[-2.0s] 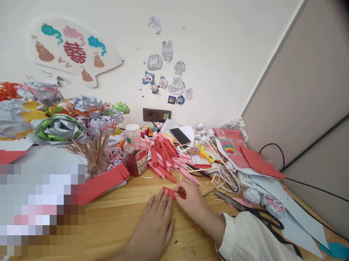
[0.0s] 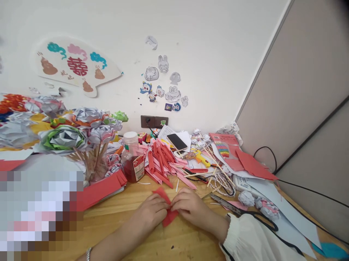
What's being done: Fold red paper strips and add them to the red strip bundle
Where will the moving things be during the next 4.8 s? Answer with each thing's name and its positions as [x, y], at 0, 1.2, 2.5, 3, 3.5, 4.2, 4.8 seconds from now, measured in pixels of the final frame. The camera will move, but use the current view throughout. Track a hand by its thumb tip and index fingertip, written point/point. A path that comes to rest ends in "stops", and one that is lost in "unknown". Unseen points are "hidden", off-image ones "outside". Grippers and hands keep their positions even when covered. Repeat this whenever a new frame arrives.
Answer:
left hand: [169, 213]/[172, 217] [164, 218]/[164, 221] [163, 210]/[161, 217] [164, 211]/[162, 214] [165, 210]/[162, 214] [161, 204]/[158, 207] [157, 210]/[168, 201]
right hand: [176, 206]/[169, 213] [170, 219]/[170, 217] [169, 211]/[169, 211] [169, 212]/[169, 215] [171, 226]/[169, 228] [170, 229]/[168, 226] [180, 214]/[180, 214]

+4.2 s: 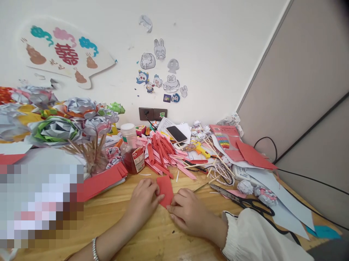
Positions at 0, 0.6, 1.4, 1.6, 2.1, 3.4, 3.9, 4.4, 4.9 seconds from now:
red paper folded into a strip: [165, 191] [169, 195] [172, 191] [171, 194] [170, 198] stops
left hand: [162, 193]/[158, 196] [157, 199]/[168, 191] [157, 200]/[170, 197] [164, 201]/[171, 205] [167, 213]/[168, 216] [169, 203]/[166, 209] [170, 212]/[167, 216] [172, 208]/[168, 211] [170, 207]/[168, 210]
right hand: [170, 216]/[169, 213] [180, 202]/[181, 202] [173, 199]/[174, 203] [175, 200]/[176, 204] [174, 209]/[174, 209] [172, 206]/[175, 204] [171, 210]/[174, 207] [172, 208]/[174, 207] [172, 210]/[174, 210]

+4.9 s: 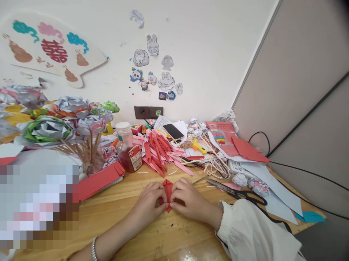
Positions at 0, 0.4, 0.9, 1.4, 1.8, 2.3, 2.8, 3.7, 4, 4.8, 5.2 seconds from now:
red paper folded into a strip: [168, 195] [169, 194] [170, 195] [167, 196] [168, 196] [168, 189] stops
left hand: [168, 203]/[166, 206] [166, 203]/[165, 205] [166, 204]/[165, 205] [158, 192]/[158, 193] [156, 194]/[169, 188] [156, 194]/[163, 182] [160, 192]/[164, 193] [161, 190]/[159, 195] [168, 197]/[171, 190] [156, 203]/[157, 192] [167, 211]/[167, 196]
right hand: [170, 206]/[172, 205] [171, 218]/[168, 217] [178, 207]/[174, 208] [175, 217]/[170, 214] [178, 212]/[179, 207] [179, 194]/[181, 197] [178, 194]/[180, 196] [175, 190]/[178, 190] stops

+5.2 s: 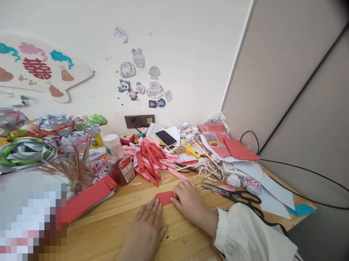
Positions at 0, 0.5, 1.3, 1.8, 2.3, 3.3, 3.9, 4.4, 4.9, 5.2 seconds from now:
red paper folded into a strip: [165, 198] [166, 197] [165, 208] [161, 201] [161, 198] [159, 198] [163, 196] stops
left hand: [163, 223]/[163, 207] [165, 225]/[164, 201] [163, 230]/[167, 206] [155, 207]/[157, 201] [151, 201]/[152, 208] [150, 198]/[149, 201] [150, 199]/[151, 200] [155, 201]/[154, 205] [153, 191]/[148, 198] [155, 194]/[151, 197]
right hand: [172, 199]/[176, 198] [172, 203]/[171, 197] [177, 203]/[170, 202] [171, 202]/[171, 201] [170, 199]/[171, 200] [164, 198]/[163, 197] [175, 201]/[170, 203] [167, 197]/[169, 199] [166, 188]/[168, 190] [165, 190]/[166, 189]

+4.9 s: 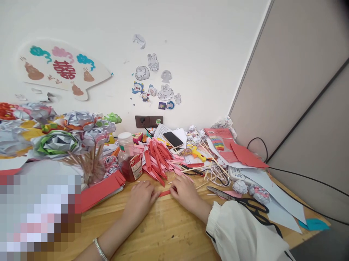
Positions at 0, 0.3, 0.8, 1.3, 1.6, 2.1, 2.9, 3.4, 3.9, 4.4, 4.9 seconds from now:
red paper folded into a strip: [165, 193] [166, 194] [163, 197] [163, 197] [164, 198] [164, 191] [168, 191] [168, 188] [174, 162] hidden hidden
left hand: [159, 190]/[154, 195] [161, 192]/[157, 195] [162, 196]/[159, 199] [163, 197]/[159, 203] [161, 198]/[159, 206] [158, 195]/[157, 197] [159, 193]/[154, 202] [158, 192]/[153, 199] [156, 189]/[151, 201] [157, 194]/[155, 203] [157, 195]/[157, 203]
right hand: [172, 187]/[173, 189] [170, 189]/[172, 189] [165, 197]/[168, 195] [166, 197]/[167, 200] [168, 197]/[170, 202] [172, 190]/[176, 199] [176, 188]/[182, 195] [178, 186]/[183, 189] [182, 164]/[183, 170] [186, 157]/[183, 159] unknown

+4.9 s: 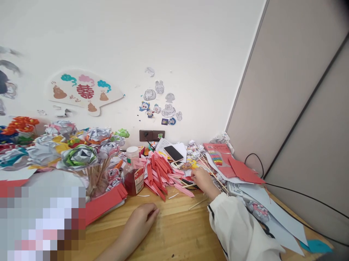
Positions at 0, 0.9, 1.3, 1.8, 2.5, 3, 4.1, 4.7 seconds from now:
folded red paper strip: hidden [164, 203] [159, 200] [155, 202] [153, 203] [156, 203] [157, 200] [154, 199]
left hand: [159, 210]/[158, 219] [163, 203]/[160, 211] [161, 202]/[160, 211] [159, 201]/[159, 211] [157, 200]/[159, 210] [153, 194]/[154, 206] [152, 192]/[150, 202] [146, 189]/[145, 203]

